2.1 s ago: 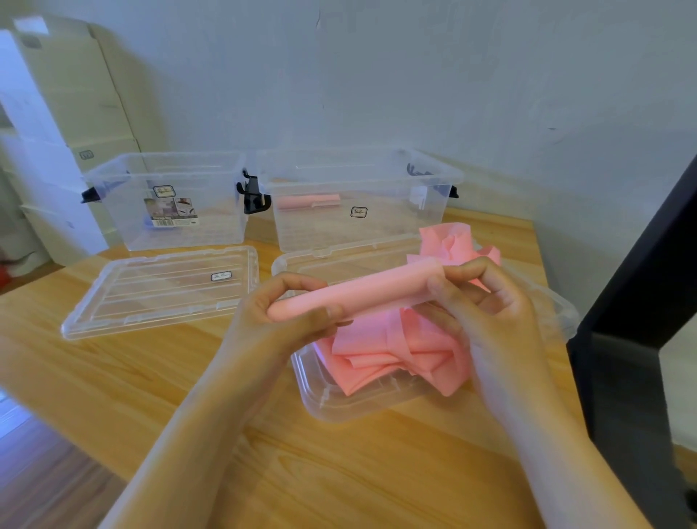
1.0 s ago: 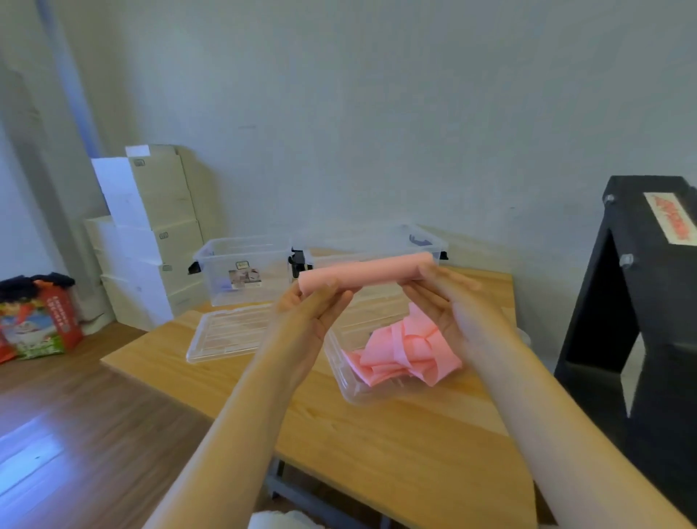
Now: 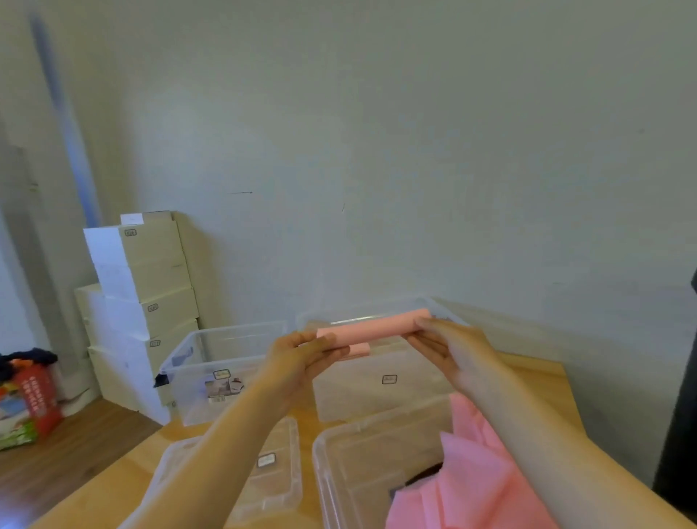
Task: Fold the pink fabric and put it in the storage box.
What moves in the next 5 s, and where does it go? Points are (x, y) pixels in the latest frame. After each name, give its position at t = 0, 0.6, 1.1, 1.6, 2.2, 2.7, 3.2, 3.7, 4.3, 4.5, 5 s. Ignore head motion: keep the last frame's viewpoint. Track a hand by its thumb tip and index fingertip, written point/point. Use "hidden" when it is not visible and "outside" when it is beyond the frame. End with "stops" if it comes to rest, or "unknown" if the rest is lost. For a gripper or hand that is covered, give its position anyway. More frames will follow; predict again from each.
rolled pink fabric: (374, 328) (347, 314) (340, 330) (347, 345) (348, 361) (345, 358) stops
long loose pink fabric strip: (468, 485) (468, 485) (468, 485) (468, 485) (468, 485) (468, 485) (468, 485) (468, 485) (468, 485) (468, 485) (462, 510)
left hand: (333, 339)/(337, 337) (312, 310)/(319, 315) (304, 327)/(306, 317) (308, 331)/(307, 320) (308, 331)/(308, 322) (308, 333)/(308, 325) (307, 331)/(310, 323) (318, 331)/(313, 318) (345, 381)/(340, 360) (375, 437)/(368, 406) (441, 525)/(434, 504)
right hand: (415, 323)/(414, 320) (373, 310)/(375, 312) (361, 324)/(364, 327) (367, 334)/(367, 333) (367, 352)/(373, 356) (365, 349)/(371, 355) (364, 350)/(374, 351) (348, 324)/(354, 326) (363, 376)/(364, 370) (387, 416)/(392, 420) (494, 483)/(482, 455)

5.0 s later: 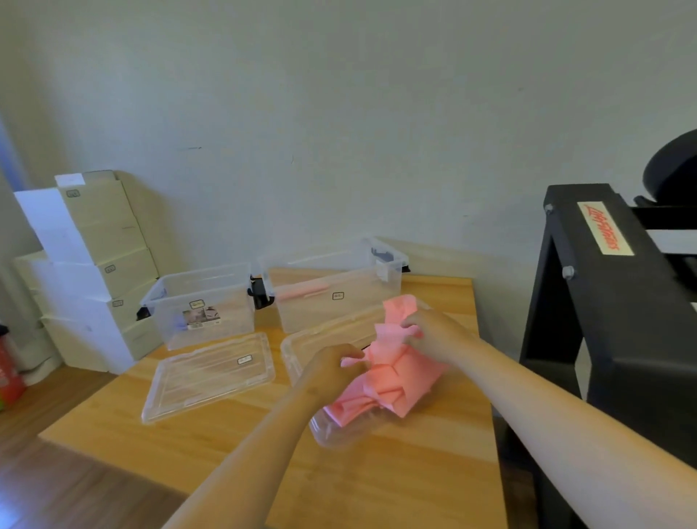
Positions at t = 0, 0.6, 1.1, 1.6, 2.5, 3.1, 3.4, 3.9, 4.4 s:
long loose pink fabric strip: (389, 369) (386, 363) (385, 318) (361, 339) (359, 352) (361, 323) (361, 284) (364, 190) (339, 290)
left hand: (368, 362)/(365, 356) (371, 322)/(371, 324) (321, 181)/(324, 182) (313, 208)/(307, 231) (335, 297)/(334, 293) (303, 232)/(303, 237) (281, 116)/(283, 126) outside (280, 155)/(281, 170)
right hand: (403, 338)/(398, 326) (394, 317)/(394, 317) (371, 197)/(368, 196) (348, 234)/(342, 240) (342, 252)/(341, 264) (385, 218)/(376, 230) (393, 125)/(380, 132) outside (376, 159)/(367, 171)

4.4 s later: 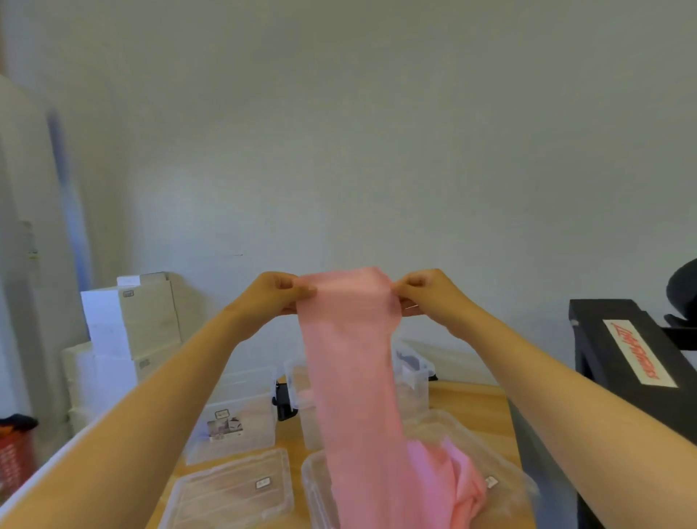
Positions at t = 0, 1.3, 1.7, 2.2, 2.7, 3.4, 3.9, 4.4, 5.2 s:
long loose pink fabric strip: (365, 420) outside (390, 522) (387, 421) (367, 410) (388, 437) (397, 451) (386, 437) (397, 443)
left hand: (314, 288)/(315, 302) (346, 497)/(348, 492) (338, 432)/(335, 431) (322, 290)/(315, 291) (309, 239)/(308, 249) (326, 272)/(322, 293) (342, 338)/(332, 348) (329, 310)/(333, 313) (335, 308)/(334, 310)
right hand: (398, 290)/(390, 300) (404, 479)/(408, 488) (402, 418)/(406, 420) (411, 275)/(413, 277) (415, 231)/(410, 242) (421, 256)/(424, 266) (407, 323)/(416, 325) (402, 305)/(401, 310) (410, 282)/(407, 288)

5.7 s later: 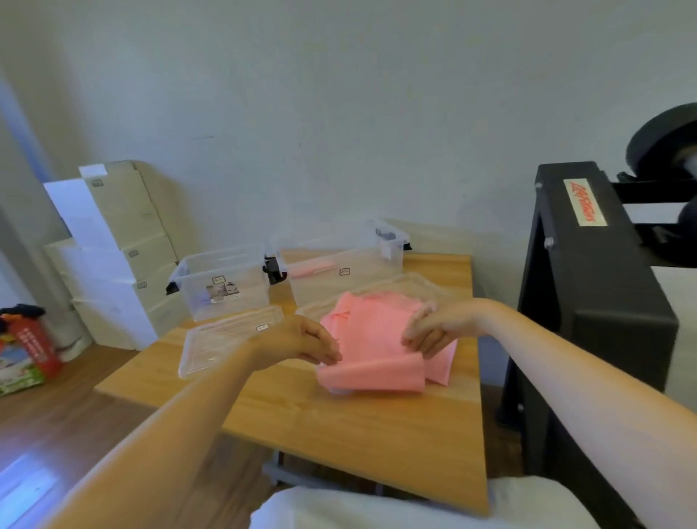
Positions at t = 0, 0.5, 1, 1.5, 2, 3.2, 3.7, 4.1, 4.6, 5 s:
long loose pink fabric strip: (379, 347) (381, 361) (384, 362) (389, 337) (391, 290) (368, 281) (355, 190) (349, 238) (353, 259) (358, 272)
left hand: (329, 352)/(335, 352) (357, 312)/(358, 307) (372, 313)/(373, 307) (365, 268)/(361, 268) (329, 196)/(331, 203) (297, 147)/(297, 151) outside (282, 56)/(283, 58) (290, 103)/(292, 114) (305, 166)/(307, 167)
right hand: (405, 338)/(403, 343) (414, 306)/(413, 300) (408, 316)/(405, 315) (412, 255)/(408, 258) (409, 168)/(406, 171) (388, 136)/(390, 140) outside (383, 61)/(388, 57) (383, 111)/(380, 109) (383, 162)/(377, 160)

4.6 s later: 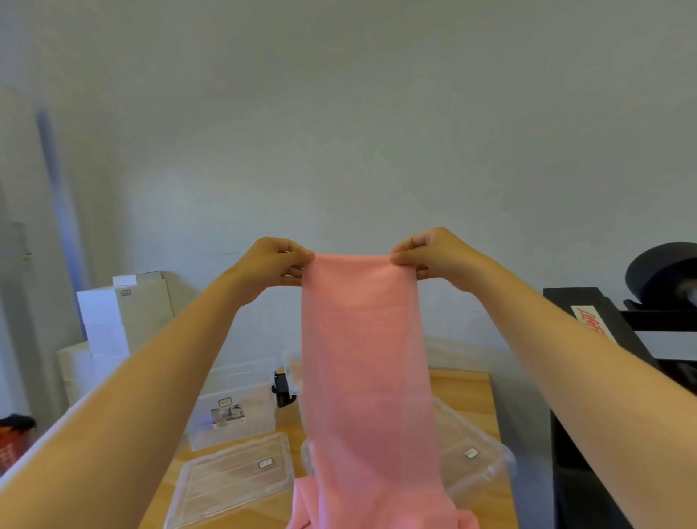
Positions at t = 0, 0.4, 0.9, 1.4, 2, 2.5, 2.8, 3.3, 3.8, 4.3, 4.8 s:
long loose pink fabric strip: (368, 401) (372, 407) (386, 491) outside outside (372, 418) (372, 441) (383, 475) outside outside outside
left hand: (311, 254)/(313, 262) (321, 296)/(323, 298) (328, 376)/(333, 379) (334, 434)/(336, 442) (333, 450)/(336, 446) (325, 278)/(328, 277) (329, 300)/(331, 299) (330, 331)/(332, 330) (334, 443)/(339, 445) (362, 477)/(358, 461) (340, 488)/(342, 464)
right hand: (393, 259)/(391, 258) (394, 293)/(388, 291) (405, 374)/(405, 371) (406, 428)/(406, 432) (398, 446)/(394, 446) (391, 277)/(389, 276) (399, 294)/(395, 293) (404, 319)/(402, 321) (395, 440)/(391, 444) (372, 488)/(369, 478) (374, 473)/(371, 473)

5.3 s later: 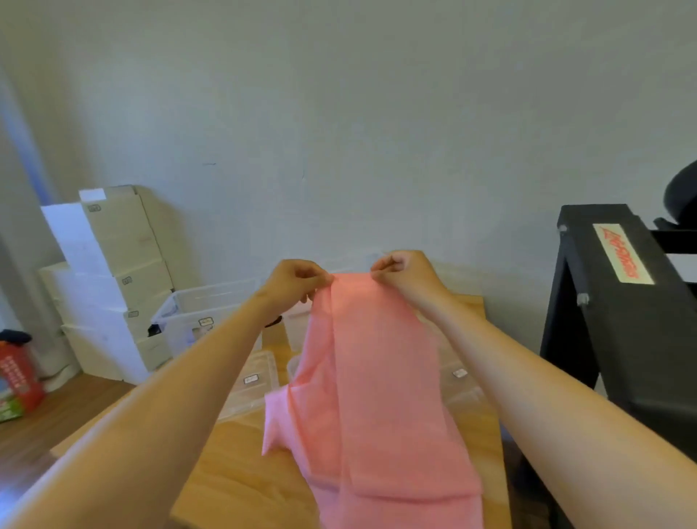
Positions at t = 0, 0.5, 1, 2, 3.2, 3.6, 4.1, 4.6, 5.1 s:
long loose pink fabric strip: (376, 404) (388, 312) (385, 446) (385, 459) (383, 454) (383, 463) (388, 433) (383, 447) (379, 450)
left hand: (329, 280)/(328, 285) (347, 154)/(348, 153) (328, 370)/(328, 368) (324, 419)/(323, 423) (327, 435)/(329, 447) (347, 392)/(346, 409) (337, 275)/(336, 283) (330, 312)/(334, 316) (323, 330)/(324, 338)
right hand: (373, 280)/(372, 275) (401, 151)/(397, 141) (381, 370)/(378, 356) (356, 425)/(355, 426) (342, 438)/(341, 441) (345, 413)/(346, 413) (384, 326)/(370, 344) (386, 317)/(363, 338) (390, 336)/(391, 318)

